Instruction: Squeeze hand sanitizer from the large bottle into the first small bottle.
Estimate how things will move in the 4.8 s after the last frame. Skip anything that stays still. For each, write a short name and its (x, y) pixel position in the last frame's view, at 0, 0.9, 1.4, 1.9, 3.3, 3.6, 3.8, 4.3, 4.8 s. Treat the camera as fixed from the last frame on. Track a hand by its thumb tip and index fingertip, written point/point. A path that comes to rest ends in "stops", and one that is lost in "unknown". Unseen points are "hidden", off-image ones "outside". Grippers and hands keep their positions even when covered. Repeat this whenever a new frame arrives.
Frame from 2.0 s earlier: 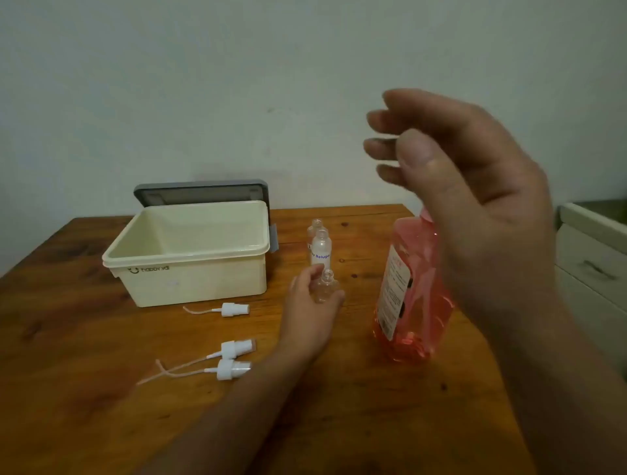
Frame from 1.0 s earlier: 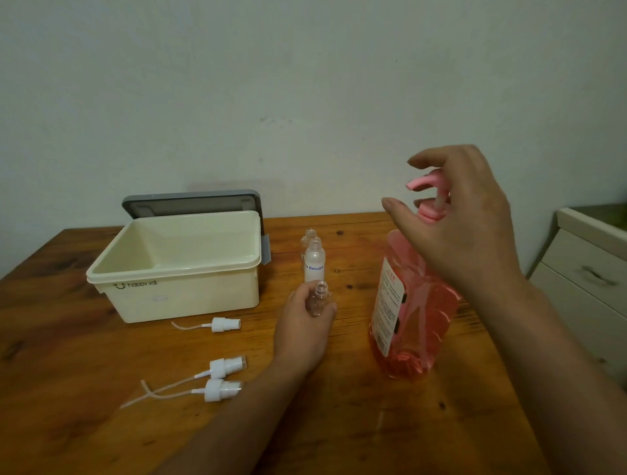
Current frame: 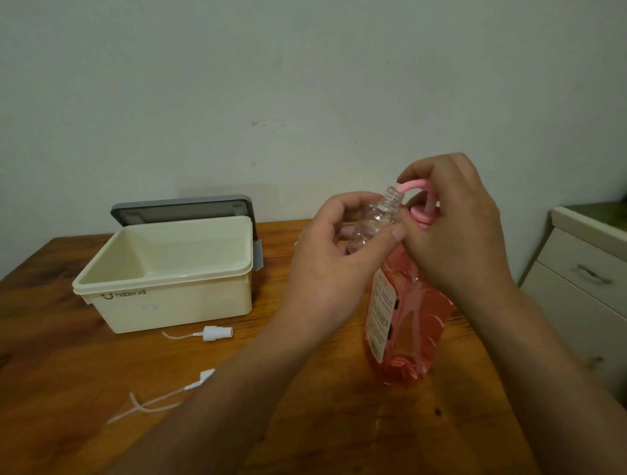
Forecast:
small clear plastic bottle: (373, 223) (383, 209) (380, 210) (382, 216) (381, 221) stops
left hand: (403, 226)/(384, 196) (416, 214)/(396, 172) (410, 219)/(391, 174) (414, 224)/(395, 179) (416, 231)/(393, 187) (417, 227)/(393, 184) (419, 229)/(394, 187) (419, 230)/(394, 187) (410, 233)/(389, 193)
right hand: (397, 208)/(400, 181) (399, 217)/(405, 179) (401, 216)/(403, 182) (397, 215)/(404, 189) (395, 216)/(404, 198) (392, 213)/(404, 185) (392, 213)/(404, 195) (392, 214)/(403, 195) (396, 216)/(405, 188)

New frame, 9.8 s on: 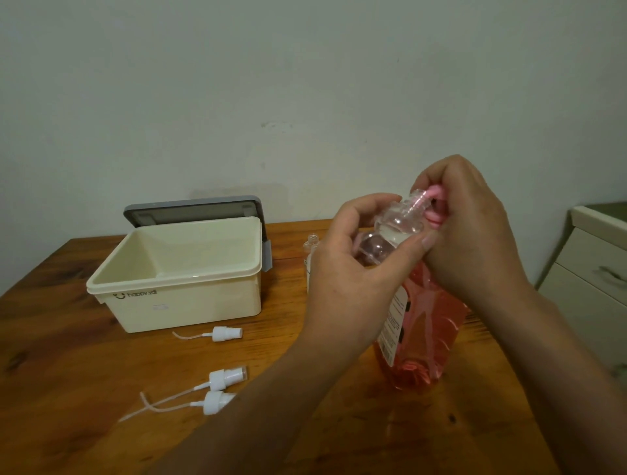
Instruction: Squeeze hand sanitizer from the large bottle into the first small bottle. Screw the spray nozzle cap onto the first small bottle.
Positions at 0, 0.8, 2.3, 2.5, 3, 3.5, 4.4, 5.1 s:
small clear plastic bottle: (391, 229) (393, 228) (394, 230) (393, 227) (388, 232) (370, 242) (304, 266) (273, 272)
left hand: (433, 238)/(406, 199) (434, 239)/(407, 201) (432, 238)/(408, 198) (432, 230)/(404, 192) (429, 235)/(399, 197) (411, 244)/(387, 204) (336, 263)/(316, 234) (302, 270)/(282, 244)
right hand: (408, 222)/(415, 193) (404, 220)/(417, 192) (410, 220)/(418, 186) (404, 218)/(417, 181) (403, 211)/(417, 164) (406, 205)/(420, 156) (397, 205)/(398, 154) (316, 249)/(309, 213)

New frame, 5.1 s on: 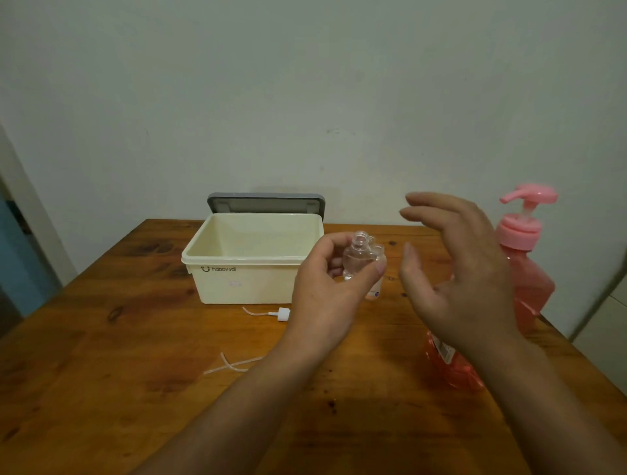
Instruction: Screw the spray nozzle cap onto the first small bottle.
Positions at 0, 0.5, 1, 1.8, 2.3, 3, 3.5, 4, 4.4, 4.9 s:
small clear plastic bottle: (358, 260) (346, 269) (328, 277) (326, 290) (324, 292) (321, 295) (321, 296) (320, 297) stops
white spray nozzle cap: (283, 314) (283, 314) (286, 315) (292, 316) (289, 235) (316, 222) (321, 259) (318, 269) stops
left hand: (385, 260)/(367, 236) (367, 271)/(351, 247) (318, 260)/(315, 248) (298, 313)/(309, 297) (291, 240)/(290, 214) (312, 222)/(315, 205) (319, 256)/(323, 240) (314, 269)/(320, 251) (319, 274)/(317, 257) (322, 274)/(322, 262)
right hand: (407, 241)/(404, 210) (338, 294)/(344, 254) (318, 288)/(324, 267) (316, 302)/(321, 279) (315, 304)/(319, 283) (311, 307)/(316, 285) (312, 307)/(315, 284) (311, 308)/(314, 284) stops

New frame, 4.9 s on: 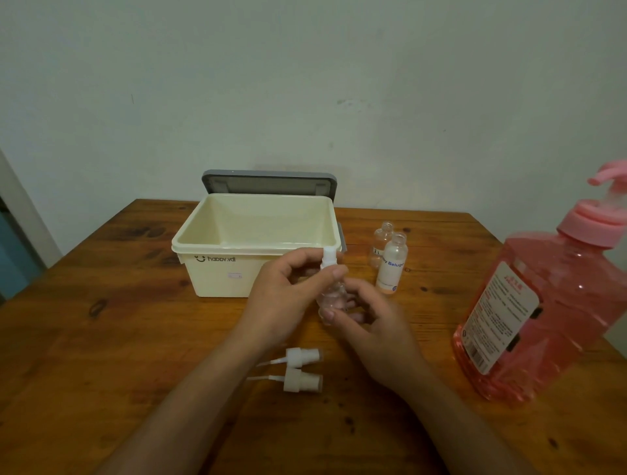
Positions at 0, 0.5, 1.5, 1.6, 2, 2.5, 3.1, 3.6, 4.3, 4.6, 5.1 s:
small clear plastic bottle: (332, 299) (333, 298) (332, 298) (334, 298) (337, 299) (335, 298) (335, 299) (333, 299) (332, 296) (322, 303) (318, 307)
white spray nozzle cap: (329, 261) (329, 261) (328, 261) (327, 261) (331, 261) (332, 262) (332, 262) (333, 263) (329, 263) (324, 276) (320, 282)
left hand: (340, 269)/(338, 254) (340, 265)/(343, 253) (337, 268)/(331, 258) (344, 268)/(331, 263) (336, 269)/(344, 250) (345, 276)/(343, 258) (338, 275)/(339, 249) (339, 277)/(343, 254) (336, 273)/(335, 252) (304, 240)/(308, 225) (297, 239)/(309, 232)
right hand: (324, 310)/(324, 284) (324, 310)/(324, 284) (322, 312)/(329, 290) (322, 312)/(331, 291) (326, 306)/(327, 284) (325, 307)/(325, 283) (326, 308)/(324, 283) (326, 309)/(322, 284) (323, 305)/(323, 276) (315, 313)/(317, 282) (310, 317)/(311, 288)

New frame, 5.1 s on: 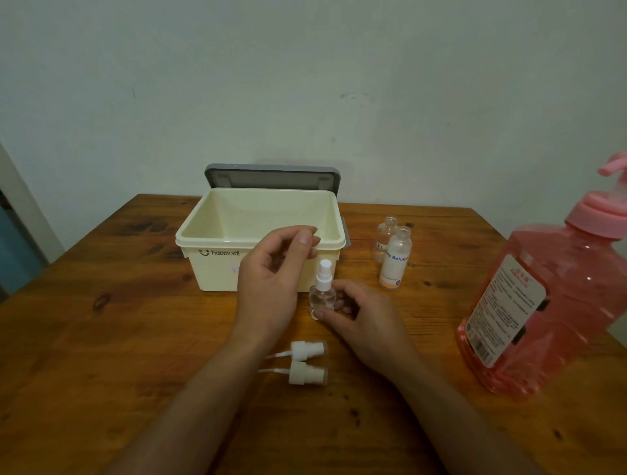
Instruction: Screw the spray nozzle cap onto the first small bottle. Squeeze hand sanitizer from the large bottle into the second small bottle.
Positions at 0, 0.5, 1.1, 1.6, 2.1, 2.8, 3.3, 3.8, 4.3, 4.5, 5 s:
small bottle with white Beluga label: (395, 259) (395, 259) (395, 259) (395, 259) (395, 259) (397, 254) (444, 243) (540, 224) (549, 213) (551, 214) (568, 221)
left hand: (301, 232)/(314, 225) (302, 236)/(313, 227) (300, 235)/(312, 227) (374, 218)/(392, 196) (412, 253)/(395, 223) (413, 256)/(391, 241) (463, 248)/(440, 222) (569, 242)/(555, 194) (582, 232)/(560, 184) (581, 229)/(566, 187) (604, 233)/(587, 195)
right hand: (314, 310)/(315, 282) (315, 313)/(319, 277) (322, 320)/(336, 265) (408, 298)/(409, 251) (470, 298)/(463, 245) outside (528, 195)/(590, 115) (546, 198)/(580, 146) (556, 203)/(578, 145) (560, 205)/(575, 161) (554, 205)/(576, 167)

